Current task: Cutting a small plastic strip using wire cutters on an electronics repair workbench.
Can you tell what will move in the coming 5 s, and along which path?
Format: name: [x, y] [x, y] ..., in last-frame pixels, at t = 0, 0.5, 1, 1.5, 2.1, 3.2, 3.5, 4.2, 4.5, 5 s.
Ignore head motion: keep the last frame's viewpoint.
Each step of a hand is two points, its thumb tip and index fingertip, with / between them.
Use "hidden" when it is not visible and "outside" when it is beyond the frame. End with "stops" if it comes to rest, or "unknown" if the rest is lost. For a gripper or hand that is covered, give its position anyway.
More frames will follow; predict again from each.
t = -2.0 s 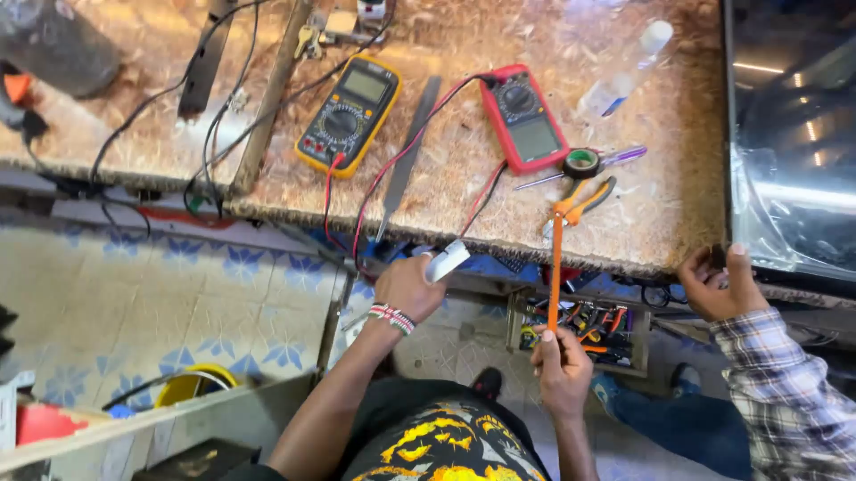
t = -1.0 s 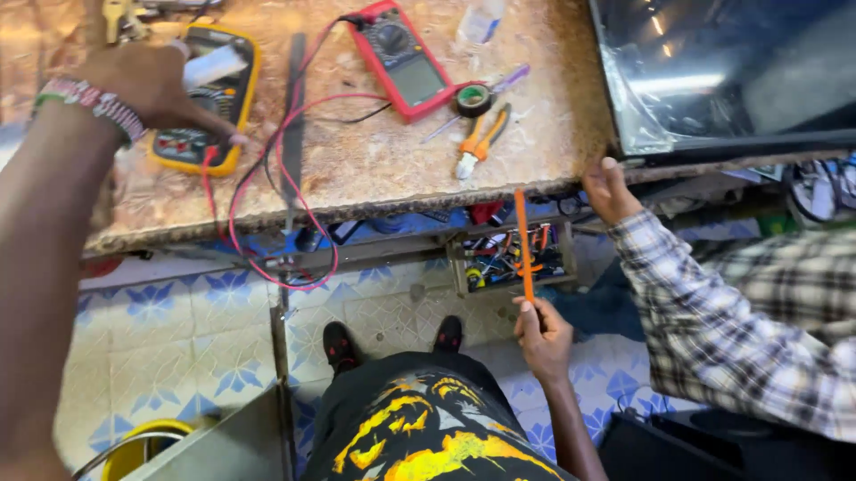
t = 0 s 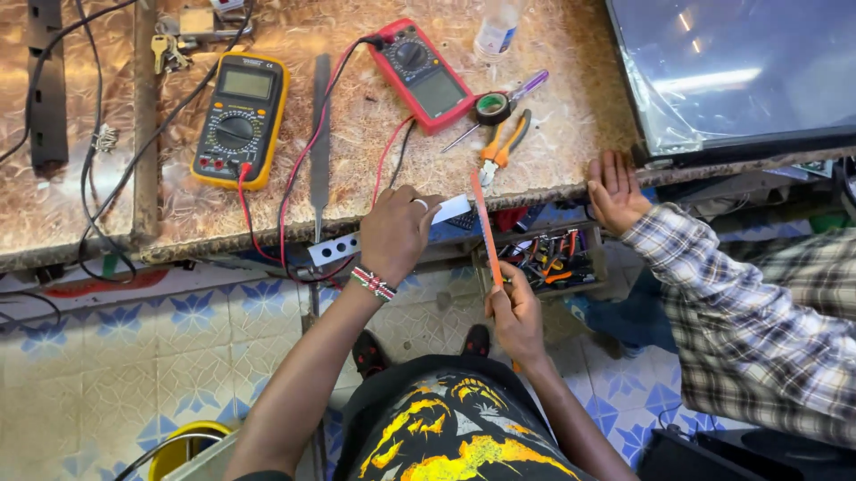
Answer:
white plastic strip with holes: [391, 231] [391, 226] [390, 225] [389, 224] [402, 213] [401, 217] [404, 217] [402, 210] stops
orange hacksaw blade: [496, 271] [482, 260] [476, 255] [473, 248] [474, 247] [467, 215] [462, 194] [462, 186] [485, 201] [470, 245]
left hand: [443, 206]/[430, 208] [425, 204]/[436, 190] [434, 211]/[439, 204] [421, 216]/[434, 197] [443, 204]/[450, 190] [451, 211]/[453, 202] [453, 192]/[452, 192] [454, 187]/[452, 182] [450, 193]/[444, 188] [442, 191]/[438, 187]
right hand: [501, 285]/[490, 264] [485, 282]/[487, 241] [481, 274]/[480, 236] [479, 268]/[477, 229] [478, 269]/[479, 232] [473, 240]/[467, 203] [470, 228]/[463, 191] [466, 224]/[462, 184] [488, 234]/[487, 193] [477, 272]/[472, 230]

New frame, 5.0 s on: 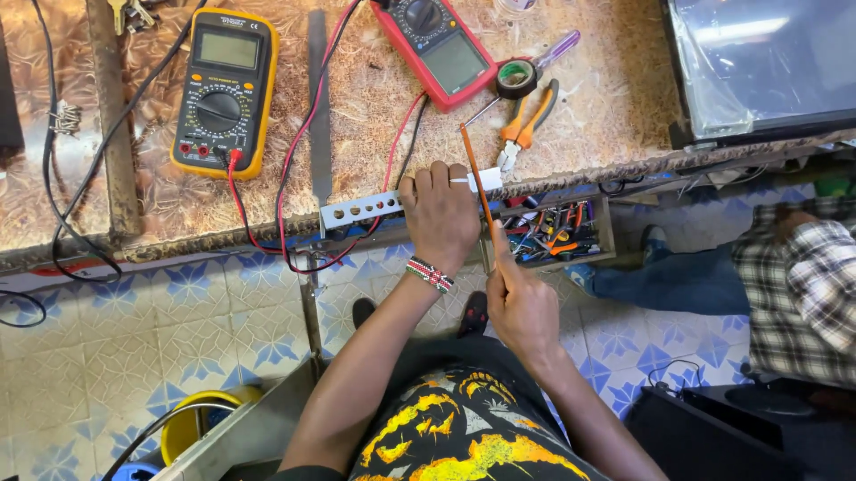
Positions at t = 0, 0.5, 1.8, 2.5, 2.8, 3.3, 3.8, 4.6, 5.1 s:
orange hacksaw blade: [494, 240] [478, 193] [493, 247] [497, 236] [491, 241] [482, 197] [494, 244] [484, 230] [493, 233]
right hand: [500, 269]/[497, 224] [488, 234]/[482, 187] [492, 258]/[488, 209] [495, 248]/[494, 195] [490, 254]/[487, 203] [481, 214]/[476, 158] [494, 259]/[493, 210] [484, 248]/[479, 195] [493, 244]/[493, 193]

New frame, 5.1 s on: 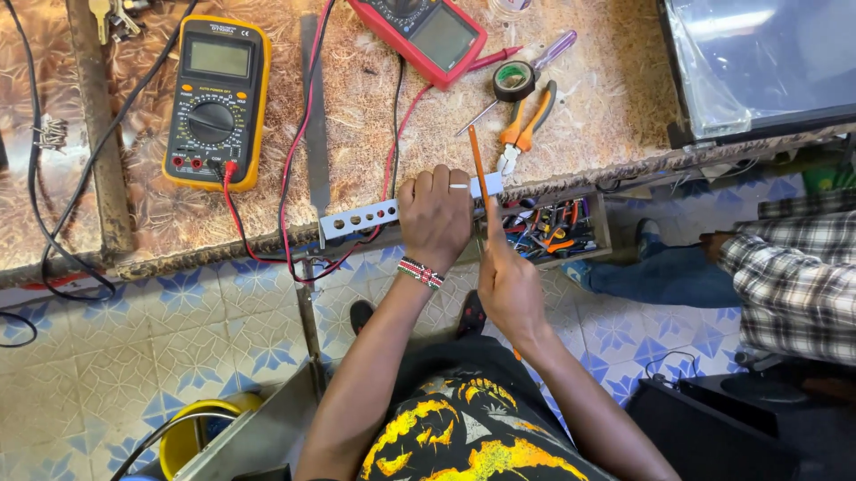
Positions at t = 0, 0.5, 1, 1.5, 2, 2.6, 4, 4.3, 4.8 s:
orange hacksaw blade: [495, 240] [491, 250] [483, 223] [493, 257] [487, 251] [492, 255] [490, 242] [494, 262] [494, 248]
right hand: [495, 251]/[494, 200] [490, 265]/[489, 217] [483, 239]/[478, 190] [489, 267]/[488, 222] [486, 263]/[484, 217] [487, 264]/[486, 220] [484, 253]/[483, 205] [490, 276]/[487, 231] [491, 258]/[491, 213]

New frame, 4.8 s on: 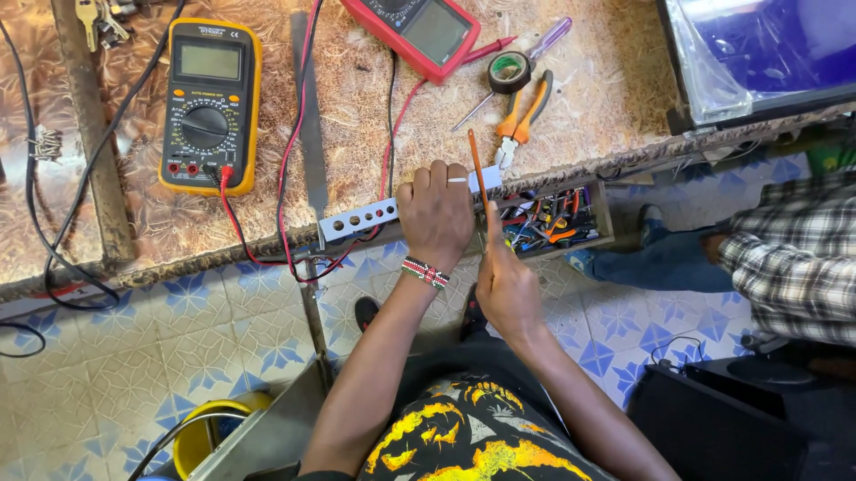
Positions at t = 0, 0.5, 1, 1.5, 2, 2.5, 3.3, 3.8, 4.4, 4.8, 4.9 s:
orange hacksaw blade: [495, 243] [494, 242] [492, 236] [492, 252] [495, 243] [494, 245] [494, 261] [495, 240] [487, 219] [487, 227] [495, 248]
right hand: [492, 253]/[490, 208] [492, 252]/[488, 206] [490, 247]/[485, 200] [491, 264]/[486, 218] [489, 258]/[484, 209] [486, 264]/[480, 214] [491, 269]/[487, 221] [491, 252]/[489, 203] [486, 241]/[480, 191] [489, 249]/[482, 201] [494, 260]/[488, 214]

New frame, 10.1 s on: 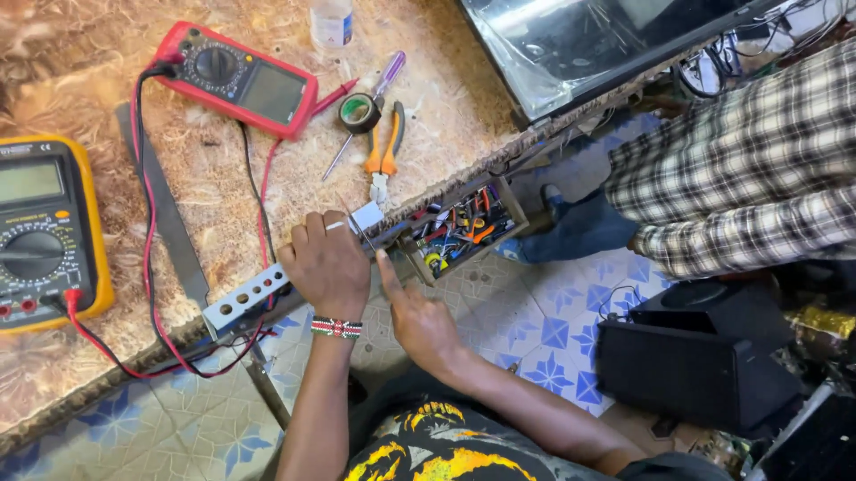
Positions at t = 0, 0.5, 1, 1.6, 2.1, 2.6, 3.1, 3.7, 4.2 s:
white plastic strip with holes: [296, 267] [294, 267] [295, 262] [295, 265] [295, 265] [296, 264] [295, 265] [363, 439] [353, 451]
orange hacksaw blade: [395, 281] [387, 277] [388, 276] [393, 287] [378, 268] [379, 258] [470, 219] [442, 168] [442, 168]
orange-handled wire cutters: [383, 152] [383, 152] [383, 152] [383, 152] [383, 152] [383, 152] [383, 152] [376, 153] [361, 168]
left hand: [337, 219]/[335, 222] [339, 214]/[337, 223] [341, 215]/[337, 225] [341, 217]/[338, 225] [338, 218]/[336, 227] [339, 223]/[340, 228] [341, 225]/[333, 226] [396, 405]/[406, 385] [349, 408]/[357, 415]
right hand: [397, 294]/[377, 255] [392, 288]/[376, 242] [391, 289]/[377, 243] [393, 296]/[379, 248] [383, 289]/[369, 238] [385, 280]/[370, 227] [456, 221]/[473, 182] [422, 163]/[376, 146] [369, 198]/[351, 152]

